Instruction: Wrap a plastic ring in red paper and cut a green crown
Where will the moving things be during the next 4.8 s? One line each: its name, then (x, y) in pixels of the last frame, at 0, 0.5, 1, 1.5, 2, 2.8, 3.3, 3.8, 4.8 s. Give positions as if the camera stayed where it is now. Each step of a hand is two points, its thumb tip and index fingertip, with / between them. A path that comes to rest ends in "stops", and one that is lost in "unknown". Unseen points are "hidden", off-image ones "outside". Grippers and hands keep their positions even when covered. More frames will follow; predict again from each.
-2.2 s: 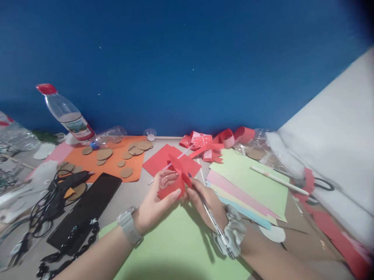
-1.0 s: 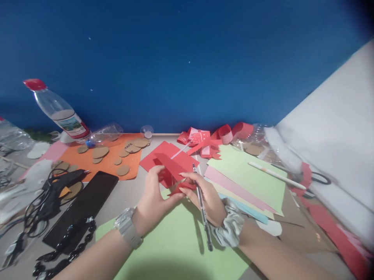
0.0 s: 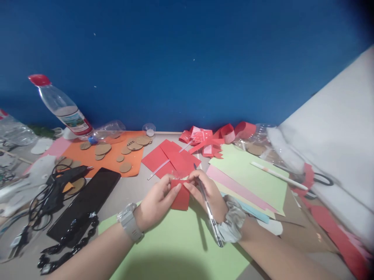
wide red paper strip: (181, 194) (175, 162) (170, 159) (179, 157) (171, 172) (171, 174) (166, 173) (173, 169) (167, 239)
clear plastic ring: (181, 178) (159, 165) (151, 164) (154, 165) (167, 176) hidden hidden (162, 169) hidden
black and clear pen: (209, 208) (185, 172) (180, 175) (196, 172) (194, 195) (193, 193) (198, 190) (203, 172) (193, 243)
left hand: (181, 184)/(182, 187) (158, 166)/(159, 168) (155, 166)/(156, 165) (156, 167)/(159, 166) (169, 176)/(171, 175) (169, 175)/(172, 174) (164, 168)/(166, 175) (159, 167)/(162, 174) (173, 168)/(169, 158)
right hand: (186, 182)/(189, 182) (181, 163)/(191, 162) (174, 166)/(183, 157) (182, 156)/(188, 160) (170, 168)/(174, 171) (171, 165)/(181, 172) (171, 166)/(178, 173) (179, 155)/(187, 162) (184, 254)/(189, 223)

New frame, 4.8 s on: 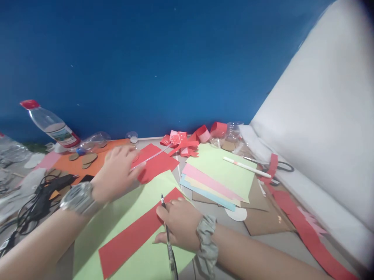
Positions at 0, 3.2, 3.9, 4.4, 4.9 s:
wide red paper strip: (139, 233) (147, 203) stops
black and clear pen: (169, 237) (233, 184) stops
left hand: (143, 168)/(142, 161) (151, 226)/(160, 207) (150, 225)/(159, 205) (149, 226)/(158, 206) (150, 231)/(161, 209)
right hand: (153, 244)/(162, 218) (274, 177)/(262, 171) (286, 162)/(284, 165) (268, 165)/(268, 166) (206, 178)/(207, 178)

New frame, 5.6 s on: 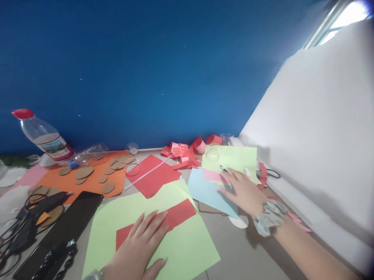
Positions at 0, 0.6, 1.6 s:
stack of pastel paper sheets: (228, 171) (232, 159) (226, 170)
right hand: (220, 189)/(221, 175) (242, 179)/(234, 173) (236, 204)/(216, 191)

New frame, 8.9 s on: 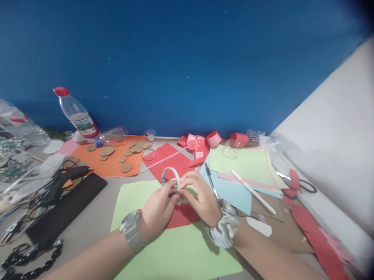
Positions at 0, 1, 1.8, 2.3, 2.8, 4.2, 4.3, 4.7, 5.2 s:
white tape roll: (171, 183) hidden (172, 189) (172, 190) (173, 191) (224, 145) (235, 147) (211, 138) (170, 134)
black-handled scissors: (298, 183) (298, 183) (299, 183) (290, 165) (279, 144) (295, 197) (298, 203) outside (368, 201)
small red paper scrap: (293, 183) (293, 183) (293, 183) (286, 162) (277, 140) (263, 185) (263, 190) (270, 170) (270, 170)
translucent white strip: hidden hidden (287, 151) (273, 138) (260, 124) (264, 167) (294, 178) (245, 149) (232, 151)
right hand: (183, 187)/(182, 188) (187, 222)/(185, 223) (300, 183)/(305, 188) unknown

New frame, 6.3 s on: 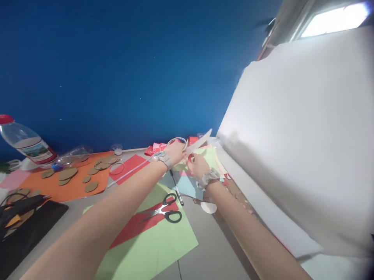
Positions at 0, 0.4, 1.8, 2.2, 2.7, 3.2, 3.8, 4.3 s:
white tape roll: (177, 145) (172, 146) (157, 171) (152, 188) (171, 205) (122, 198) (133, 184) (135, 186)
black-handled scissors: (164, 209) (164, 209) (164, 209) (164, 209) (164, 209) (161, 207) (151, 188) (148, 192)
translucent white strip: (198, 144) (185, 149) (187, 162) (187, 162) (187, 162) (187, 162) hidden hidden
left hand: (187, 152)/(185, 147) (181, 153)/(176, 154) (169, 179)/(169, 176) (163, 196)/(164, 197) (180, 219)/(179, 230) (133, 206)/(129, 218) (137, 193)/(136, 204) (138, 199)/(136, 207)

